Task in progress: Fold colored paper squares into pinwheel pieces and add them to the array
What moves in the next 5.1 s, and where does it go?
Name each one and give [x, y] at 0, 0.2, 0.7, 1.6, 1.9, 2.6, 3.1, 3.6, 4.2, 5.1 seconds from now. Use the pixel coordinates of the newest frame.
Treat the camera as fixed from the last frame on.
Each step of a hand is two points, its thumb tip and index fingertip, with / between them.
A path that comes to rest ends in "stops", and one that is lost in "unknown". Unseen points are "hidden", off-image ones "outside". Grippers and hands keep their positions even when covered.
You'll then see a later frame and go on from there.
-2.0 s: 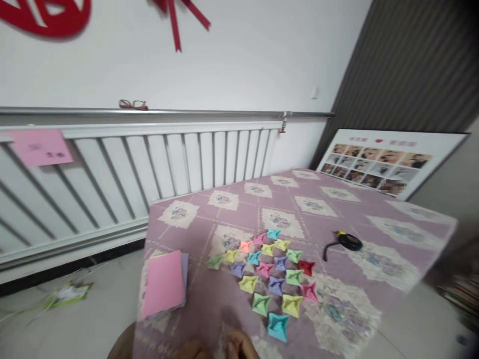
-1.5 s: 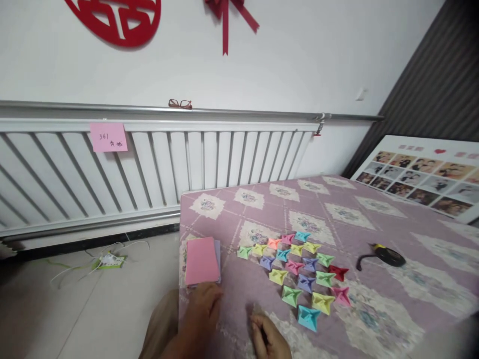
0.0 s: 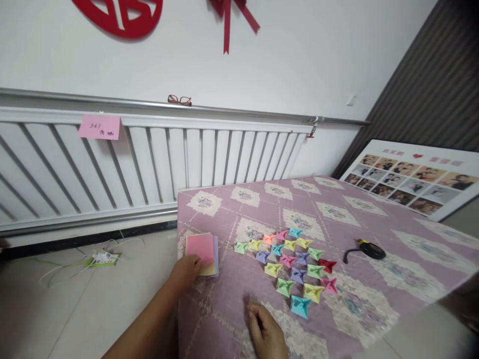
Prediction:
pink paper square: [201, 249] [201, 250] [209, 258] [242, 334] [244, 330] stops
left hand: [203, 259]/[198, 271] [197, 261]/[197, 269] [209, 279]/[211, 285] [219, 347]/[228, 348] [222, 334]/[221, 340] [223, 329]/[219, 338] [221, 327]/[228, 315] [227, 334]/[236, 341] [227, 332]/[236, 340] [225, 338]/[233, 340]
right hand: [249, 311]/[245, 312] [249, 311]/[245, 311] [249, 310]/[249, 297] outside/[253, 354] [261, 348]/[258, 342] [257, 337]/[263, 356] [259, 336]/[262, 336] [252, 356]/[243, 353] [236, 350]/[231, 358] outside/[229, 344]

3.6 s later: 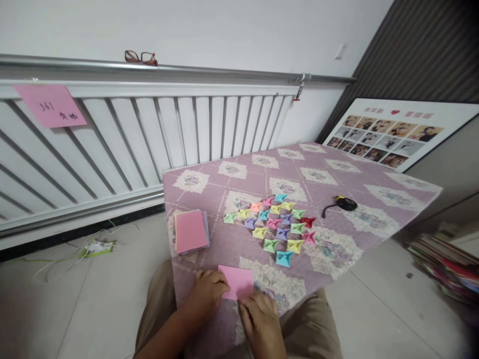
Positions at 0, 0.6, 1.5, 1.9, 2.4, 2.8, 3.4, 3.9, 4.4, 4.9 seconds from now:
left hand: [222, 290]/[231, 295] [222, 290]/[230, 294] [220, 294]/[228, 294] [217, 299]/[223, 294] [218, 296]/[222, 292] [220, 294]/[220, 292] [220, 290]/[220, 290] [229, 311]/[226, 313] [218, 297]/[219, 302] [221, 294]/[219, 298]
right hand: [244, 304]/[237, 303] [231, 301]/[226, 308] [230, 319]/[224, 299] [257, 305]/[253, 300] [235, 293]/[231, 294] [235, 299]/[229, 291] [235, 297]/[231, 289] [240, 307]/[233, 307] [242, 307]/[239, 310] [242, 300]/[243, 309]

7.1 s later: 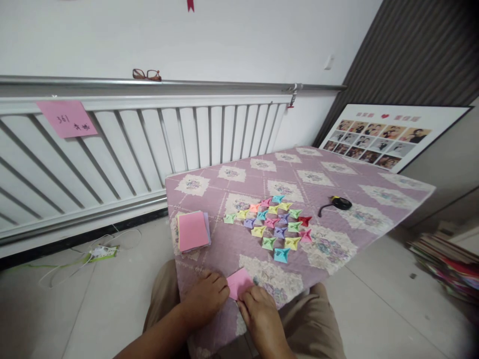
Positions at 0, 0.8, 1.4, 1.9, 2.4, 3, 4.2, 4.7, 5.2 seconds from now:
left hand: [224, 295]/[225, 296] [227, 311]/[230, 287] [229, 299]/[233, 299] [223, 290]/[226, 291] [223, 284]/[221, 290] [221, 285]/[223, 287] [213, 300]/[221, 291] [236, 302]/[238, 295] [230, 291]/[231, 289]
right hand: [241, 300]/[240, 302] [240, 281]/[247, 286] [249, 289]/[243, 290] [243, 295]/[241, 297] [243, 290]/[243, 299] [244, 292]/[243, 297] [248, 313]/[240, 299] [249, 279]/[242, 267] [240, 275]/[237, 270]

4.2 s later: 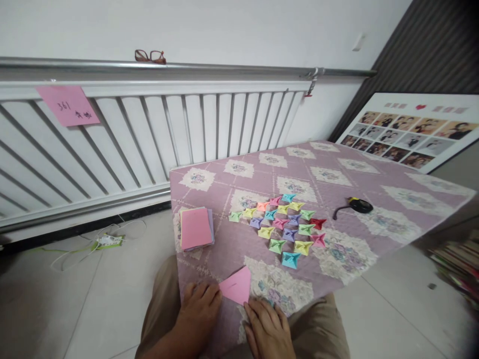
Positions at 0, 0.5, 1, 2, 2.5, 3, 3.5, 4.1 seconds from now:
left hand: [215, 302]/[223, 294] [239, 308]/[242, 299] [233, 295]/[235, 292] [229, 283]/[233, 273] [228, 283]/[232, 274] [229, 283]/[232, 274] [230, 284]/[235, 278] [229, 282]/[229, 281]
right hand: [252, 320]/[243, 304] [255, 285]/[247, 271] [244, 278]/[241, 273] [244, 281]/[243, 276] [245, 279]/[242, 275] [245, 277]/[243, 276] [245, 280]/[243, 280] [247, 281]/[245, 279]

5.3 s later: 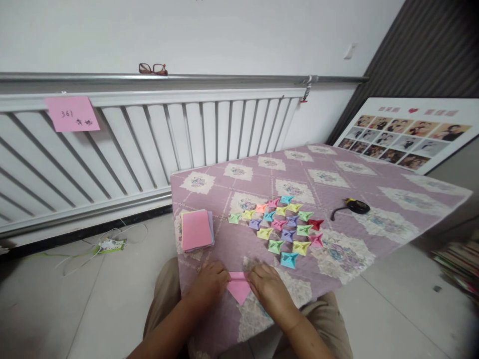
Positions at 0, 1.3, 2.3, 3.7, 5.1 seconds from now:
left hand: [227, 281]/[228, 283] [225, 302]/[230, 286] [225, 303]/[232, 286] [230, 295]/[229, 286] [223, 288]/[228, 288]
right hand: [247, 277]/[248, 281] [236, 324]/[228, 287] [240, 323]/[233, 288] [251, 308]/[242, 280] [252, 289]/[248, 291]

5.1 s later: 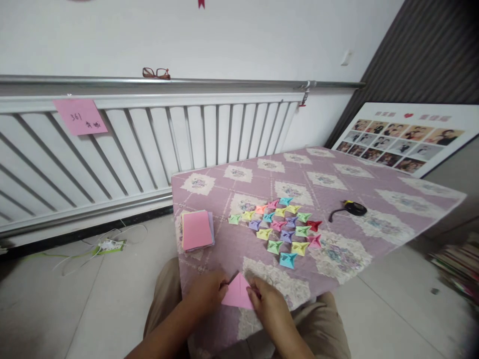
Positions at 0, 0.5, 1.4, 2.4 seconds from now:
left hand: [223, 287]/[228, 287] [229, 292]/[232, 293] [226, 296]/[229, 298] [226, 286]/[222, 290]
right hand: [251, 288]/[248, 290] [251, 290]/[244, 286] [251, 303]/[243, 291] [248, 287]/[253, 296]

